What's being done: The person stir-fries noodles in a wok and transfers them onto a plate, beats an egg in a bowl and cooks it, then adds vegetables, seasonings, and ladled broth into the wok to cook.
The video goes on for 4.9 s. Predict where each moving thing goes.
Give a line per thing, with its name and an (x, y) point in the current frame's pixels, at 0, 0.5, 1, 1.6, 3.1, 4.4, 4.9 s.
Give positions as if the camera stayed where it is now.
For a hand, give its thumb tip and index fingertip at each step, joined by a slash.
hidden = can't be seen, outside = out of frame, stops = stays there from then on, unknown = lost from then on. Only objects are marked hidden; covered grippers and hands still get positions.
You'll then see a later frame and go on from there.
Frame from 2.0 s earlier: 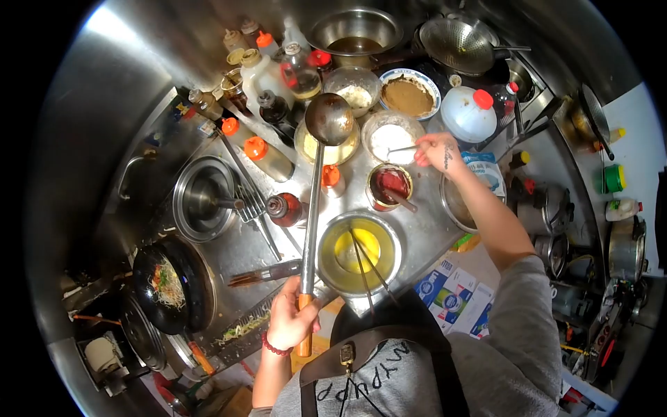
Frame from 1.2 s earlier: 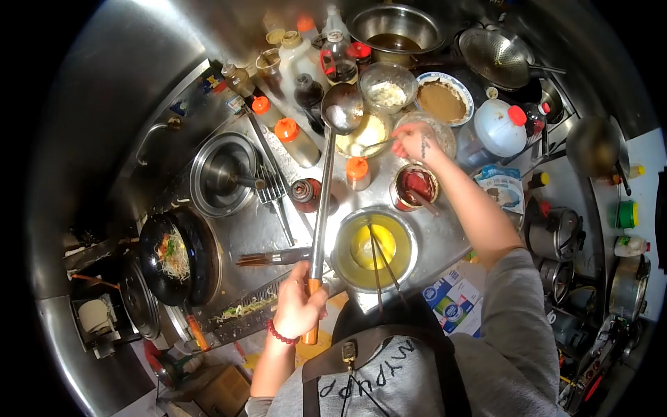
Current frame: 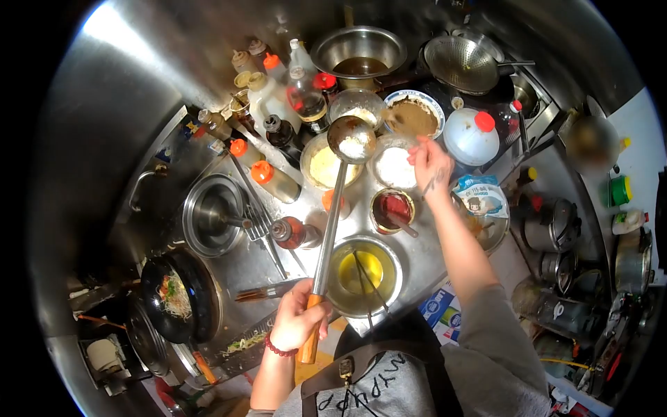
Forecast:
long steel ladle with wooden handle: (333, 214) (323, 219) (321, 226) (204, 312) (203, 277) (198, 326) (183, 322)
small metal seasoning spoon: (407, 152) (400, 180) hidden hidden hidden hidden hidden
black wok with wooden handle: (173, 298) (173, 298) (173, 298) (163, 314) (169, 311) (173, 309) (181, 317)
left hand: (325, 308)/(328, 294) (324, 318)/(324, 303) (294, 367)/(295, 348) (198, 387)/(193, 381) (190, 384)/(191, 382) (192, 387)/(195, 386) (212, 399)/(212, 396)
right hand: (425, 143)/(420, 139) (422, 176)/(417, 175) (422, 193)/(423, 175) (227, 364)/(223, 355) (226, 331)/(226, 327) (217, 365)/(213, 350) (205, 366)/(193, 352)

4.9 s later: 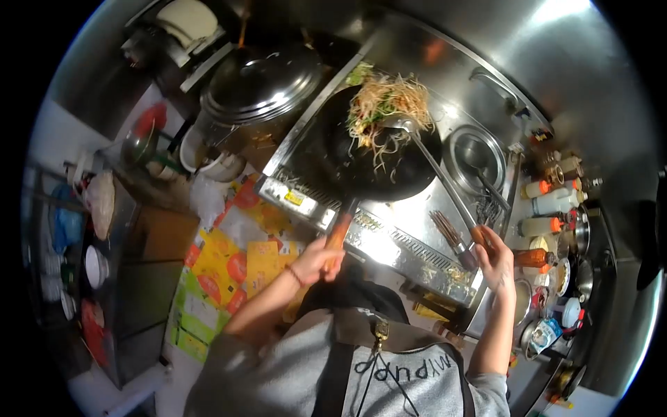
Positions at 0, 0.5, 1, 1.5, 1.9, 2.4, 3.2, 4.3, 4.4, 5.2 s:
long steel ladle with wooden handle: (438, 175) (407, 176) stops
black wok with wooden handle: (375, 144) (382, 126) stops
deep steel dipper with metal handle: (479, 175) (479, 175) (479, 175) (497, 170) (514, 198) (440, 149) (280, 92) (373, 81) (384, 84) (271, 81)
large round steel stockpot lid: (262, 83) (262, 83) (262, 83) (262, 83) (262, 83) (260, 82) (201, 28) (239, 44) (237, 39) (219, 38)
left hand: (346, 243)/(346, 239) (356, 236)/(351, 236) (255, 338)/(252, 338) (218, 251)/(220, 247) (205, 189)/(207, 182) (262, 73)/(262, 72) (205, 27)/(206, 36) (238, 25)/(237, 31) (235, 25)/(235, 30) (220, 28)/(222, 25)
right hand: (478, 246)/(483, 227) (491, 204)/(498, 196) (494, 187)/(487, 190) (491, 199)/(495, 202) (496, 235)/(496, 238) (345, 234)/(342, 237) (269, 109)/(275, 108) (335, 121)/(336, 128) (349, 122)/(351, 129) (264, 104)/(271, 102)

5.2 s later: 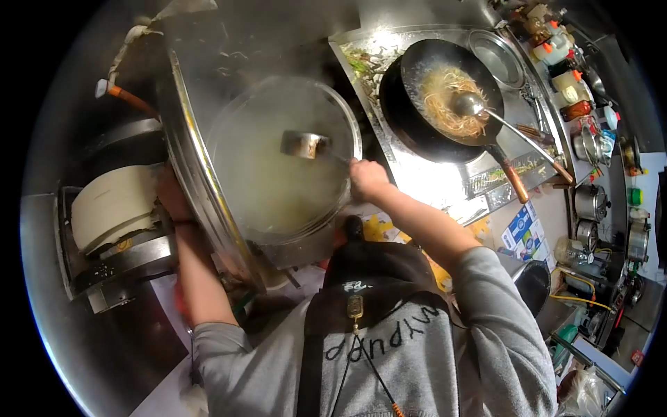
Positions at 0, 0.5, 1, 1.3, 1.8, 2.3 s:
deep steel dipper with metal handle: (315, 148) (327, 146) (474, 84) (505, 70) (547, 68) (526, 74)
large round steel stockpot lid: (206, 177) (229, 175) (277, 150) (287, 145) (299, 146) (299, 146)
left hand: (187, 166)/(182, 160) (185, 163)/(189, 176) (255, 128)/(256, 141) (274, 125)/(274, 134) (303, 185)/(291, 179) (485, 230)/(478, 223)
right hand: (358, 177)/(359, 168) (391, 190)/(391, 195) (504, 172)/(511, 162) (530, 170)/(543, 154) (561, 114)/(565, 110) (546, 123)/(548, 114)

